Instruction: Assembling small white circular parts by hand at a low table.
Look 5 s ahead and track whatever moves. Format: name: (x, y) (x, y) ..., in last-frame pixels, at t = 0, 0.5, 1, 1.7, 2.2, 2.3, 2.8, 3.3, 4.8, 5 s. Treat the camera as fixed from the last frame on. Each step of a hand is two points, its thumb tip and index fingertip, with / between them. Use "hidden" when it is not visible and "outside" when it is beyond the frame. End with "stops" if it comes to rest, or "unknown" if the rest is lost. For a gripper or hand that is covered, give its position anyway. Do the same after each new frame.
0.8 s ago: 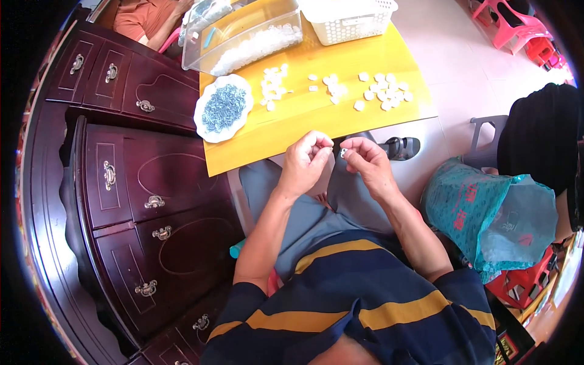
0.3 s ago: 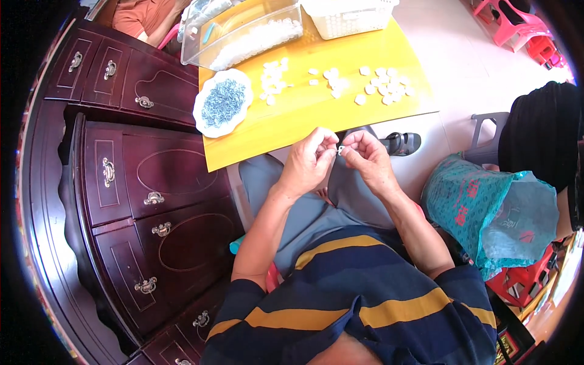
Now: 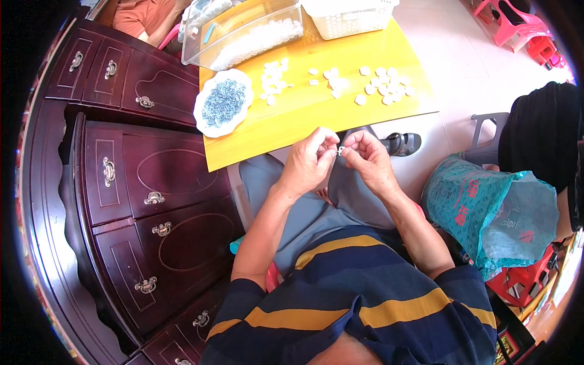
small white notched plastic part: (342, 151) (341, 151) (340, 151) (339, 152) (340, 153) (341, 150) (352, 140) (352, 138) (345, 144) (345, 144)
white round plastic cap: (332, 83) (332, 83) (332, 83) (332, 83) (332, 83) (332, 83) (332, 83) hidden (333, 142) (332, 141)
tiny metal spring: (338, 150) (337, 150) (337, 151) (336, 152) (341, 145) (342, 144) (347, 138) (348, 135) (340, 142) (339, 142)
left hand: (333, 150)/(333, 142) (333, 150)/(332, 142) (334, 151)/(334, 141) (332, 151)/(331, 141) (333, 150)/(335, 140) (334, 150)/(335, 138) (322, 99)/(322, 88) (334, 84)/(338, 79) (334, 148)/(334, 134) (332, 147)/(333, 132)
right hand: (344, 150)/(345, 146) (343, 151)/(346, 147) (342, 152)/(347, 150) (341, 152)/(347, 151) (341, 153)/(346, 151) (342, 151)/(347, 149) (353, 140)/(357, 135) (354, 138)/(356, 132) (348, 144)/(348, 138) (348, 144)/(348, 138)

